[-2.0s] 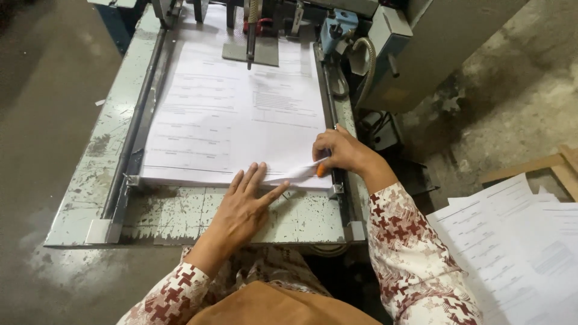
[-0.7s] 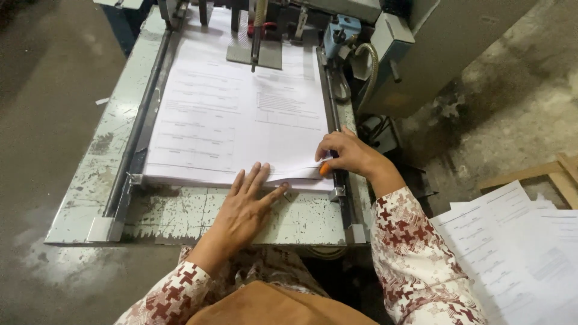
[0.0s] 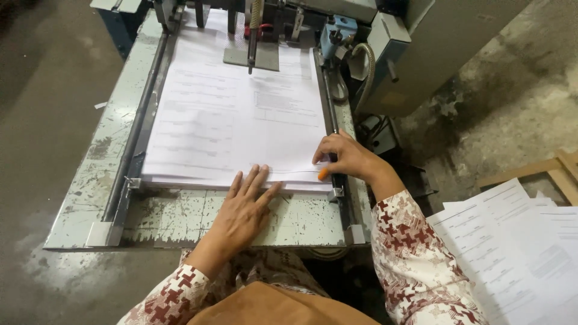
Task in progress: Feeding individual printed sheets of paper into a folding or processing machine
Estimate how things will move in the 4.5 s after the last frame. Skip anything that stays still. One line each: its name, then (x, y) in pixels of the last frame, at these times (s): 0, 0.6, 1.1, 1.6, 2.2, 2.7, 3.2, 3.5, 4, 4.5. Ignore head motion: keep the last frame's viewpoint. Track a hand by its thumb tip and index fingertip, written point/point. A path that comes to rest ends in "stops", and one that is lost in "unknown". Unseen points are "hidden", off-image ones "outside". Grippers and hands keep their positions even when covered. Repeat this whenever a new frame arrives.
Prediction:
printed paper sheet: hidden hidden hidden (238, 118) (240, 77) hidden hidden hidden hidden hidden
printed paper sheet: hidden hidden hidden hidden hidden (241, 108) (239, 58) hidden hidden hidden
printed paper sheet: hidden hidden hidden hidden hidden hidden (238, 125) (241, 108) hidden hidden
right hand: (315, 181)/(318, 164) (316, 173)/(318, 164) (320, 184)/(318, 165) (323, 191)/(316, 165) (320, 187)/(317, 166) (321, 188)/(317, 165) (324, 190)/(317, 165) (316, 173)/(318, 162) (317, 184)/(318, 165) (320, 176)/(319, 165)

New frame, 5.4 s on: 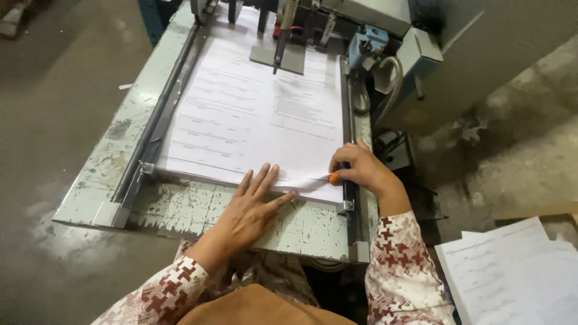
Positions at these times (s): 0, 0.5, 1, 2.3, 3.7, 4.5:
right hand: (328, 182)/(333, 173) (328, 188)/(331, 174) (331, 197)/(331, 174) stops

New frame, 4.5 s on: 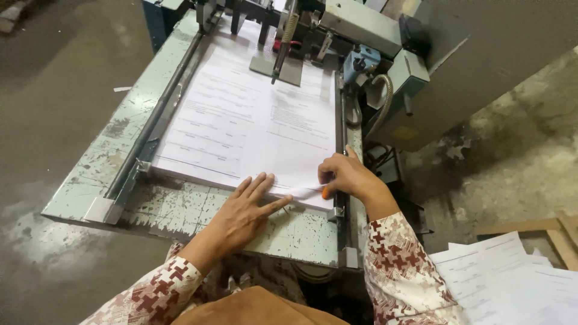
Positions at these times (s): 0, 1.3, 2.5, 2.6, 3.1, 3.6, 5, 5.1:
printed paper sheet: hidden hidden (251, 105) (256, 69) hidden hidden hidden hidden
printed paper sheet: hidden hidden hidden (246, 133) (250, 99) hidden hidden hidden
printed paper sheet: hidden hidden hidden hidden (236, 168) (248, 116) hidden hidden
right hand: (321, 201)/(322, 182) (316, 190)/(321, 179) (319, 201)/(321, 182) (324, 209)/(320, 182) (321, 208)/(321, 181) (319, 188)/(322, 182) (321, 183)/(319, 185) (322, 183)/(319, 184)

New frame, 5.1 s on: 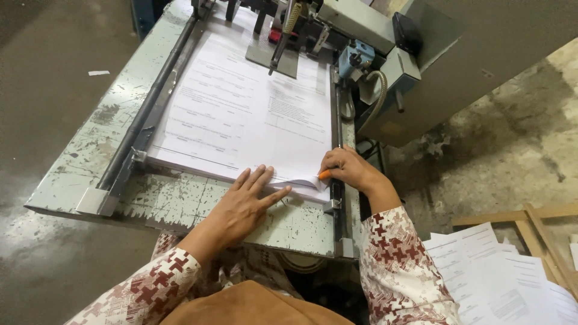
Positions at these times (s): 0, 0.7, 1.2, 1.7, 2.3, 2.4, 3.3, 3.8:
right hand: (322, 175)/(319, 176) (315, 180)/(319, 173) (318, 192)/(320, 176) (320, 198)/(320, 174) (317, 186)/(320, 174) (317, 183)/(320, 173) (319, 196)/(320, 175) (320, 196)/(321, 174)

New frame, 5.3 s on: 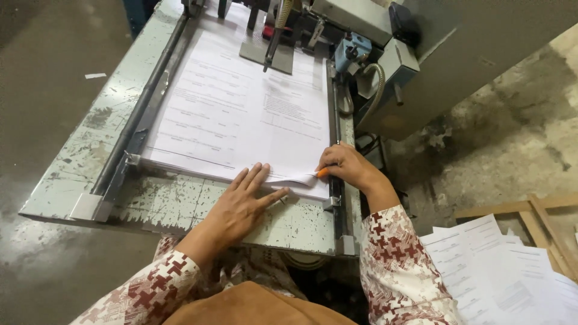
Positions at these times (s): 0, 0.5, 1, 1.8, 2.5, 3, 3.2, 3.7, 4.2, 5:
printed paper sheet: hidden (238, 155) (252, 104) hidden hidden hidden hidden hidden hidden hidden
printed paper sheet: hidden hidden hidden hidden hidden (255, 106) (256, 89) hidden hidden hidden
printed paper sheet: hidden hidden hidden hidden hidden hidden hidden (257, 106) (261, 70) hidden
right hand: (320, 173)/(319, 176) (319, 177)/(319, 172) (318, 174)/(319, 167) (318, 194)/(318, 170) (313, 183)/(317, 172) (313, 183)/(318, 171) (316, 184)/(319, 170) (318, 194)/(317, 171) (317, 196)/(317, 169) (314, 179)/(317, 169)

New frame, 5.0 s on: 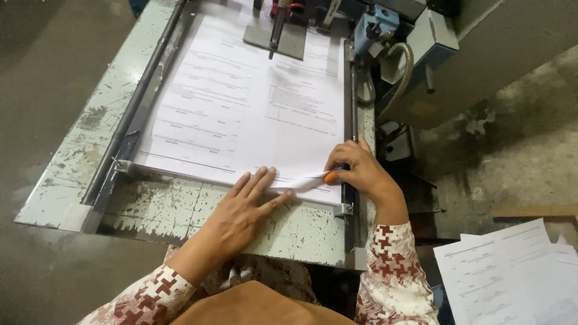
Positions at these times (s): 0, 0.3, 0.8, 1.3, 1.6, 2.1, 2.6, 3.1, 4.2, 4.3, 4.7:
printed paper sheet: (253, 99) (265, 34) hidden hidden hidden hidden hidden hidden hidden hidden hidden
printed paper sheet: hidden hidden hidden (252, 102) (252, 87) hidden hidden hidden hidden hidden hidden
printed paper sheet: hidden hidden hidden hidden hidden hidden hidden hidden (254, 77) (260, 36) hidden
printed paper sheet: hidden hidden hidden hidden hidden hidden hidden hidden (240, 159) (240, 159) (253, 83)
right hand: (322, 183)/(326, 172) (322, 196)/(326, 172) (320, 191)/(326, 174) (322, 188)/(326, 173) (324, 193)/(328, 175) (325, 179)/(327, 173) (323, 183)/(328, 175) (324, 199)/(325, 171) stops

